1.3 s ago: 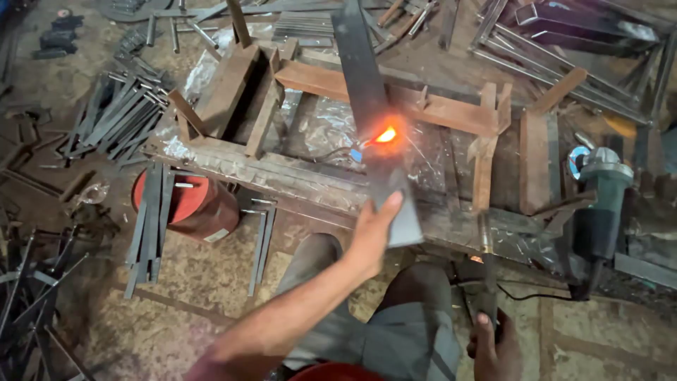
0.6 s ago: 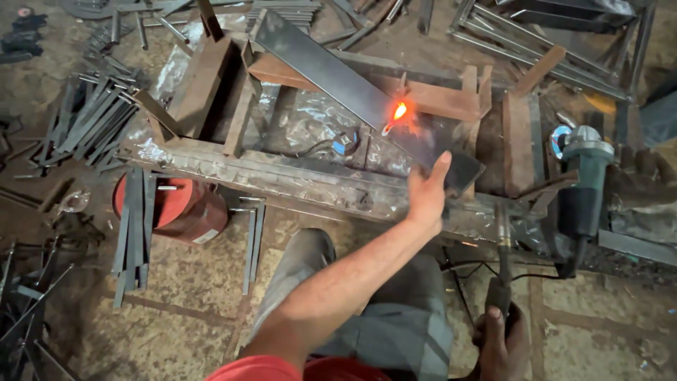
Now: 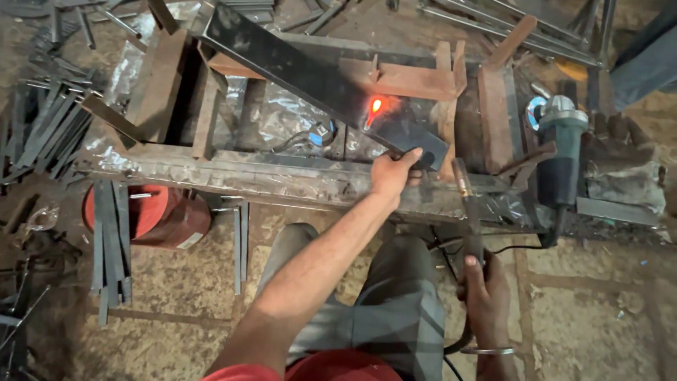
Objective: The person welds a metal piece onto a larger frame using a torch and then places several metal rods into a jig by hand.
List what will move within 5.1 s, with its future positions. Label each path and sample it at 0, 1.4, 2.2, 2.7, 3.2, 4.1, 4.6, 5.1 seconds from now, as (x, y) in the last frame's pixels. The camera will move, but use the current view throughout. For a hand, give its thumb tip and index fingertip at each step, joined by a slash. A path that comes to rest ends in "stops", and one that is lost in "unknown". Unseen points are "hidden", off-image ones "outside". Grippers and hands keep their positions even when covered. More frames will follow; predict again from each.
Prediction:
black rectangular metal tube: (323, 89) (329, 136) (386, 149) (385, 151) (391, 151) stops
welding torch: (472, 233) (509, 249) (518, 262) (521, 270) (506, 256) (448, 233) (448, 236) (449, 240)
left hand: (417, 150)/(415, 155) (313, 147)/(291, 121) (374, 167)/(347, 133) (367, 173)/(349, 134) (372, 173)/(354, 135) (360, 180)/(348, 135) stops
right hand: (471, 256)/(470, 253) (500, 280)/(496, 280) (504, 296)/(503, 288) (506, 305)/(508, 295) (496, 294)/(489, 291) (452, 273)/(451, 281) (449, 279)/(448, 280) (453, 286)/(452, 298)

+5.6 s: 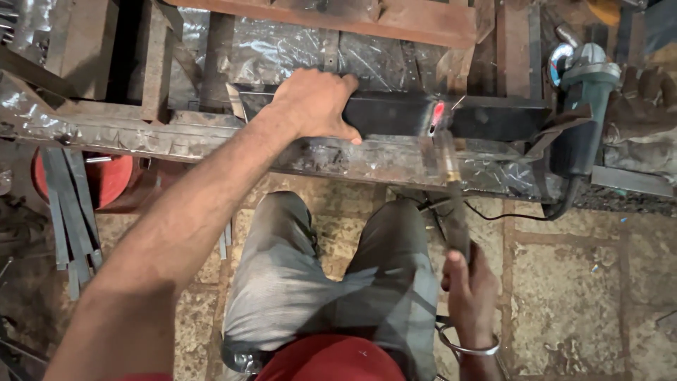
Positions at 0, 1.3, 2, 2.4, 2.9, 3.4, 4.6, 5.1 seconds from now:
welding torch: (456, 203) (475, 200) (455, 203) stops
right hand: (455, 249)/(453, 253) (469, 248)/(462, 254) (456, 247)/(449, 250) (455, 247)/(447, 254) (461, 252)/(455, 251) stops

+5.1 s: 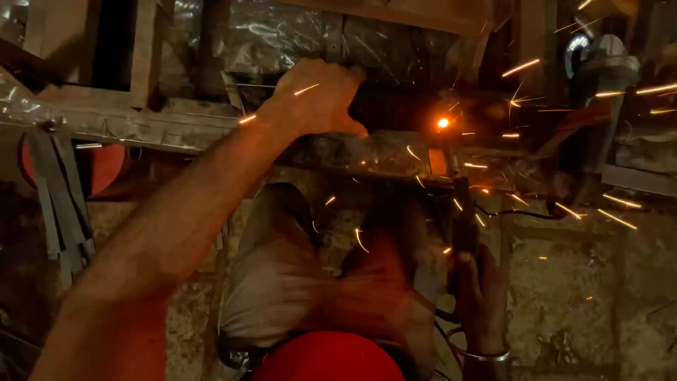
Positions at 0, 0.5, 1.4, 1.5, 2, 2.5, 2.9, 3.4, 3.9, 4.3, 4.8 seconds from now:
right hand: (463, 249)/(454, 255) (465, 255)/(459, 256) (466, 251)/(458, 256) (465, 251)/(459, 256) (465, 254)/(457, 255) (462, 253)/(459, 251) (467, 251)/(460, 240) (470, 252)/(459, 258) (467, 254)/(459, 253) (463, 254)/(458, 251) (472, 253)/(461, 265)

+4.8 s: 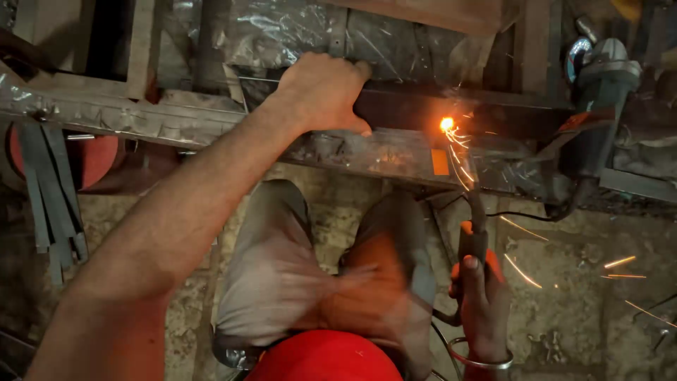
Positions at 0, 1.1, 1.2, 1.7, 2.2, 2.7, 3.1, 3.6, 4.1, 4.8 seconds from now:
left hand: (363, 135)/(350, 81) (363, 138)/(347, 84) (363, 138)/(349, 87) (360, 136)/(347, 84) (365, 137)/(342, 91) (362, 136)/(349, 84) (362, 137)/(350, 84) (360, 136)/(348, 84) (364, 137)/(337, 99) (362, 136)/(350, 82)
right hand: (472, 255)/(460, 266) (463, 252)/(454, 257) (463, 255)/(454, 264) (470, 254)/(455, 267) (464, 253)/(456, 254) (471, 253)/(459, 267) (465, 254)/(456, 254) (470, 254)/(456, 272) (465, 250)/(456, 258) (469, 251)/(459, 253)

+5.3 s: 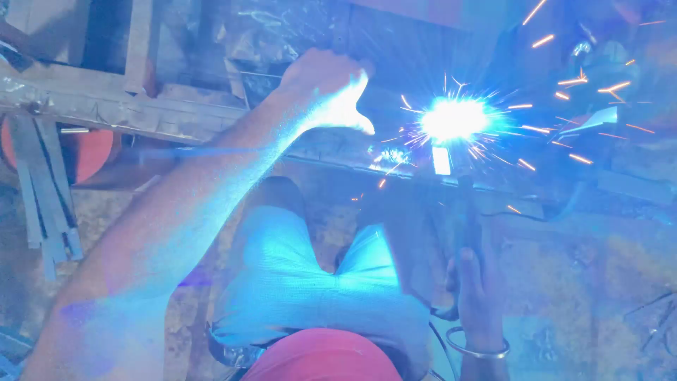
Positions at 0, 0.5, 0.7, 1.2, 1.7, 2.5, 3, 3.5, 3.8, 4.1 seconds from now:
right hand: (468, 250)/(458, 250) (470, 249)/(457, 259) (470, 251)/(455, 263) (467, 249)/(453, 264) (473, 253)/(459, 265) (473, 251)/(458, 259) (469, 252)/(455, 261) (465, 250)/(453, 253) (467, 250)/(455, 260) (464, 253)/(452, 251)

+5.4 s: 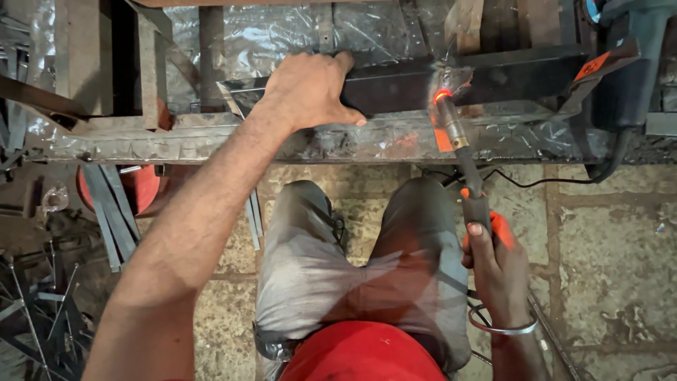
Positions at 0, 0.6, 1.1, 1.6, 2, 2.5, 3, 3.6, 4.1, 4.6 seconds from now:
welding torch: (470, 175) (474, 173) (479, 176) stops
right hand: (475, 222)/(471, 223) (475, 221)/(471, 223) (484, 225)/(479, 225) (479, 223)/(473, 227) (476, 226)/(473, 235) (485, 228)/(479, 227) (478, 231)/(486, 209) (482, 228)/(477, 228) (485, 230)/(480, 227) (475, 229)/(482, 206)

